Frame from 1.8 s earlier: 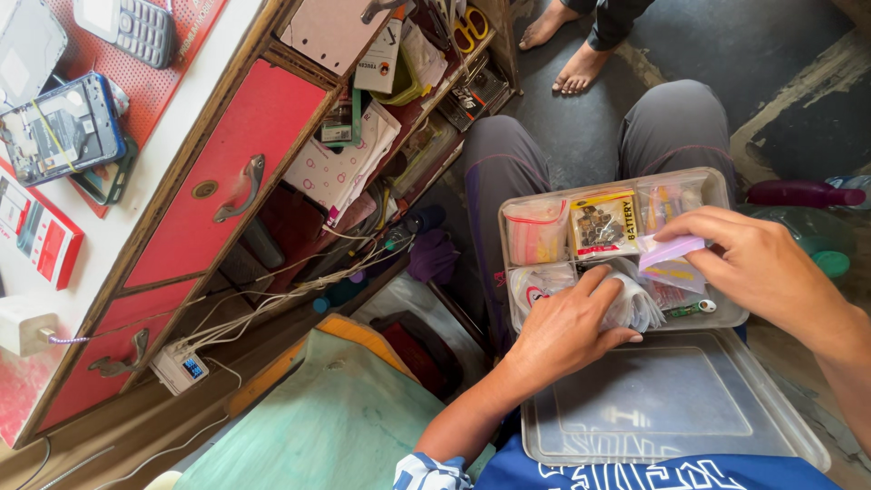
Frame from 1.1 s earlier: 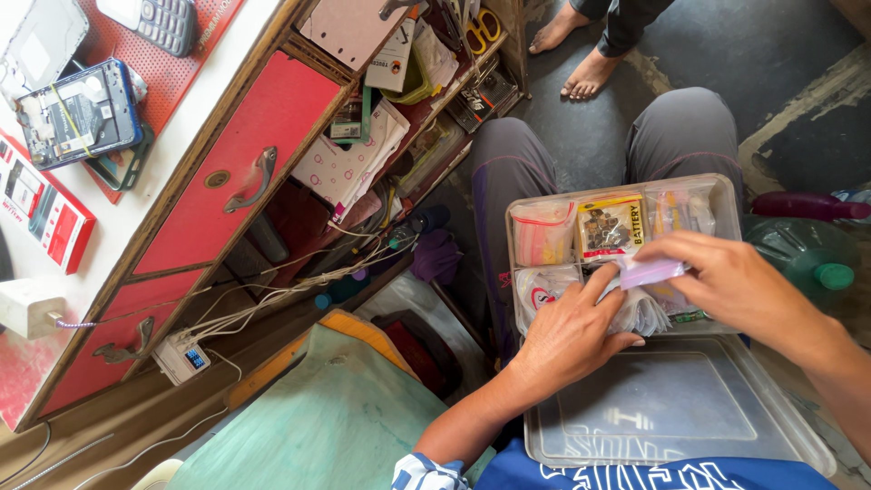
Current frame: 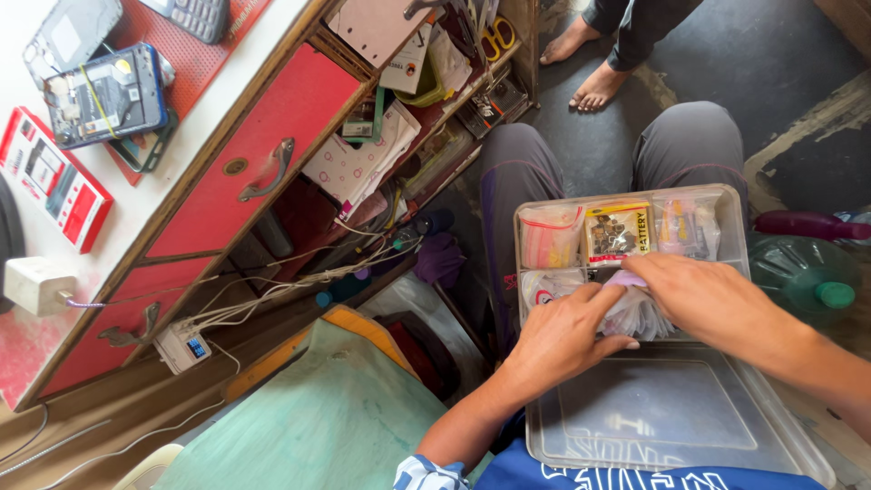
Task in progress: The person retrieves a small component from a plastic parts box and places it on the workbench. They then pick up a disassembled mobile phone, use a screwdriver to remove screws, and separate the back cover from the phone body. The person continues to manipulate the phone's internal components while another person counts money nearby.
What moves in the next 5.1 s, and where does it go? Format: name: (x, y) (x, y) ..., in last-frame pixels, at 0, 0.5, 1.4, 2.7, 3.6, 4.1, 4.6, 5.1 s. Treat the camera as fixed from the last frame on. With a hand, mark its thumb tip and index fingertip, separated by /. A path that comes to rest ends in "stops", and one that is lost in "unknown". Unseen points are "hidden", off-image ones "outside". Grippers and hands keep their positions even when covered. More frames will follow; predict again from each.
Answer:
bunch of small pink-edged parts pouches: (631, 302) (627, 306) (616, 306) (596, 246) (608, 254) (615, 229) (599, 236) (624, 193)
clear zip bag with red stripe: (626, 320) (616, 324) (528, 323) (549, 323) (517, 222) (540, 216) (556, 246) (559, 224)
left hand: (631, 345)/(620, 294) (625, 341)/(605, 299) (548, 286)/(531, 266) (563, 245)/(579, 223) (452, 195)/(445, 190) (472, 196)/(465, 177) (575, 282)/(559, 194) (585, 261)/(548, 185)
right hand: (652, 290)/(631, 266) (641, 294)/(623, 262) (643, 317)/(616, 281) (622, 271)/(613, 231) (630, 271)/(622, 241) (636, 244)/(640, 233) (612, 248)/(616, 228) (625, 211)/(638, 193)

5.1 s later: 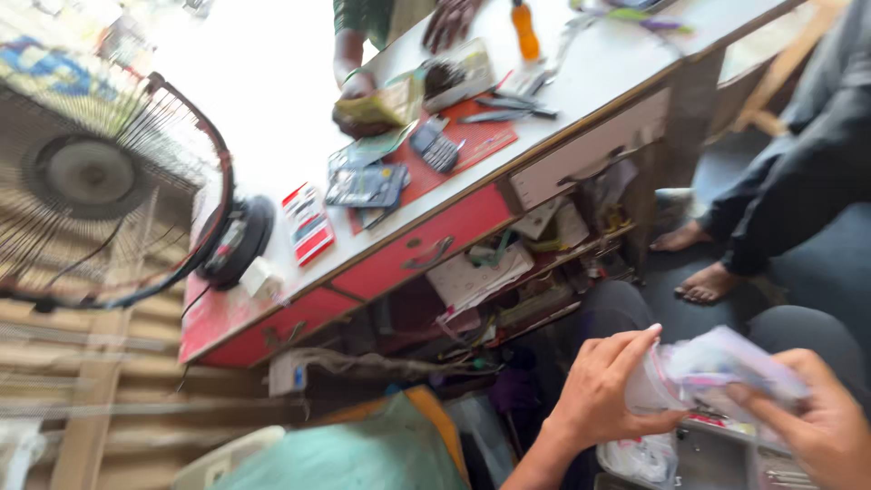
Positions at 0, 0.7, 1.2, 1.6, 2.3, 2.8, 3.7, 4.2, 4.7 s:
clear plastic parts box with lid: (714, 449) (714, 449) (714, 449) (714, 449) (714, 449) (714, 449) (714, 449) (729, 422) (728, 395)
bunch of small pink-edged parts pouches: (728, 370) (687, 384) (700, 396) (702, 407) (665, 374) (735, 418) (711, 486) (721, 483) hidden
clear zip bag with red stripe: (656, 381) (663, 382) (594, 377) (597, 373) (660, 372) (731, 422) (711, 486) (721, 483) hidden
left hand: (680, 416)/(652, 333) (671, 413)/(657, 337) (676, 403)/(691, 343) (687, 393)/(704, 336) (697, 399)/(658, 331) (706, 414)/(705, 373) outside/(699, 467) outside (613, 387)/(597, 366)
right hand: (731, 396)/(747, 383) (701, 396)/(695, 362) (697, 395)/(702, 364) (708, 395)/(702, 365) (712, 415)/(711, 376) (754, 430)/(737, 398) outside/(706, 462) outside (834, 464)/outside

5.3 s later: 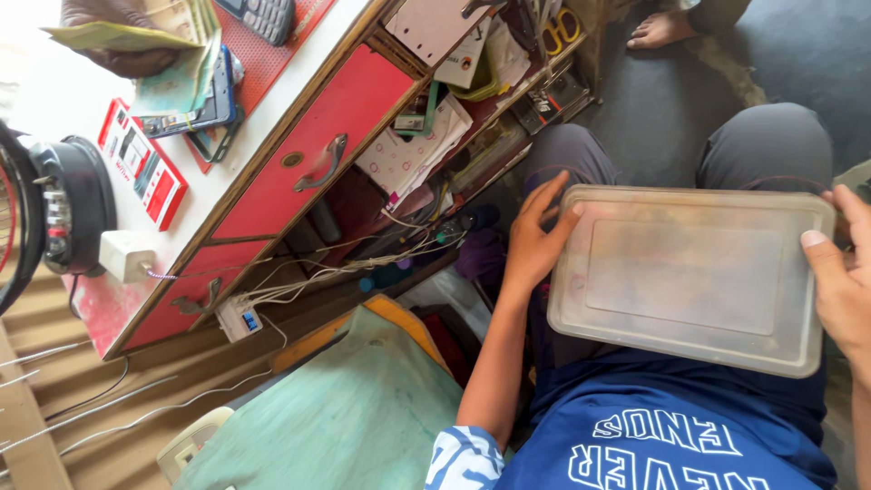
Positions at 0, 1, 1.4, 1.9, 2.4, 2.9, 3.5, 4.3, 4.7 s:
clear plastic parts box with lid: (687, 276) (690, 280) (685, 276) (692, 277) (766, 196) outside outside hidden hidden
left hand: (580, 205)/(569, 173) (571, 205)/(573, 188) (565, 215)/(553, 191) (552, 300)/(537, 259) (565, 226)/(559, 196) (623, 128)/(606, 118) unknown

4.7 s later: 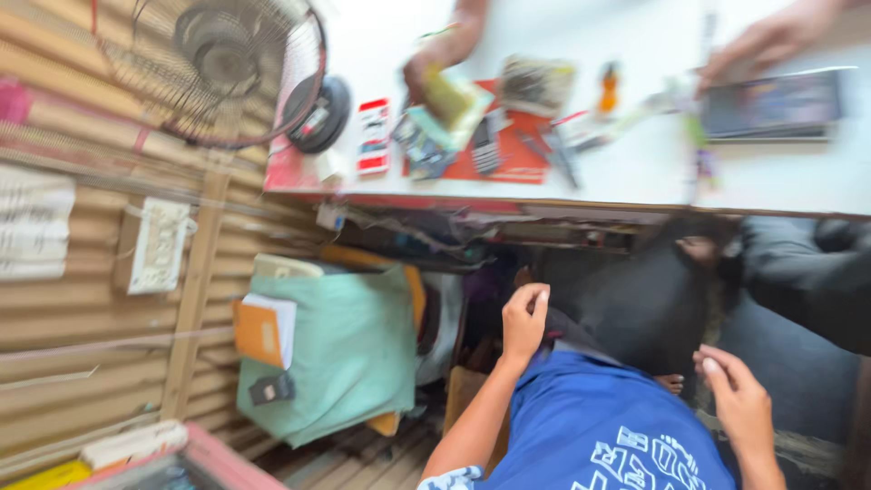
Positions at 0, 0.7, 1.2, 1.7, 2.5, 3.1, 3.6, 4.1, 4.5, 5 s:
black keypad phone: (486, 144) (521, 93) (547, 54) (572, 10) stops
small plastic tub of metal parts: (535, 87) (535, 87) (535, 87) (535, 87) (556, 100) (683, 304) outside hidden hidden hidden
left hand: (542, 294)/(545, 288) (421, 195)/(426, 189) (424, 198)/(429, 192) (399, 177)/(402, 172) (465, 126)/(467, 115) (525, 226)/(532, 229) (568, 267)/(567, 273) unknown
right hand: (704, 363)/(698, 349) (486, 176)/(494, 151) (550, 86)/(568, 52) (581, 35)/outside (569, 145)/(576, 138) (666, 337)/(680, 340) outside outside (778, 378)/(786, 370) (541, 244)/(536, 239)

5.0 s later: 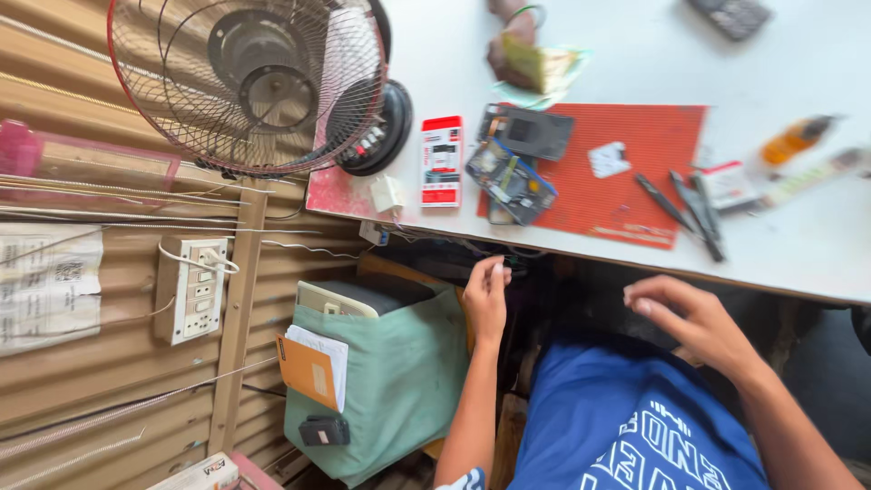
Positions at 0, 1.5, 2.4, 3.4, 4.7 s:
black keypad phone: (731, 14) (644, 136) (688, 3) (605, 105) (605, 105)
left hand: (499, 267)/(502, 260) (484, 205)/(474, 197) (486, 207)/(481, 196) (491, 208)/(485, 195) (478, 189)/(469, 170)
right hand: (644, 309)/(634, 298) (657, 185)/(630, 144) (678, 30)/outside (654, 174)/(650, 167) (532, 201)/(528, 178)

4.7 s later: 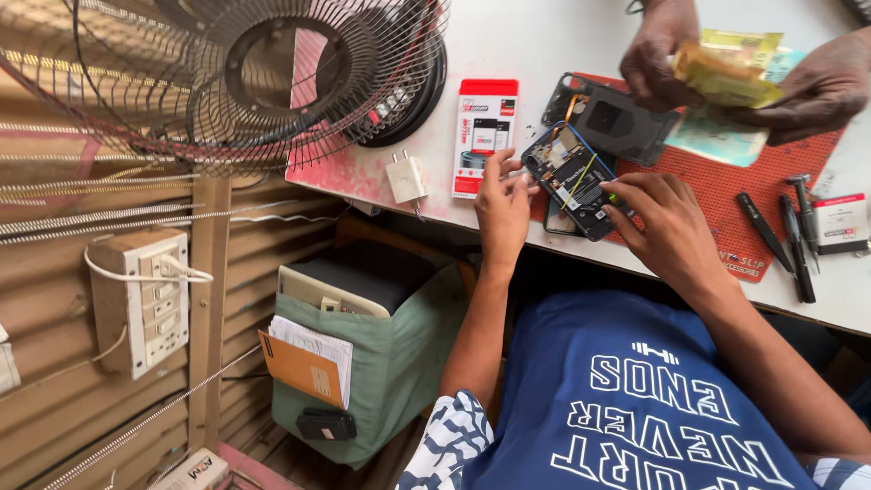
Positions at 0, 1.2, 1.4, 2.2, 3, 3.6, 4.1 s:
smartphone back cover: (612, 120) (612, 120) (612, 120) (612, 120) (612, 120) (612, 120) (631, 121)
left hand: (523, 177)/(513, 151) (526, 163)/(527, 137) (520, 172)/(518, 154) (527, 193)/(529, 179) (539, 130)/(533, 105) (577, 108)/(568, 85) (556, 129)/(553, 114)
right hand: (609, 214)/(609, 186) (601, 213)/(611, 172) (601, 211)/(609, 175) (640, 227)/(652, 206) (604, 163)/(606, 148) (657, 148)/(656, 118) (639, 111)/(657, 62)

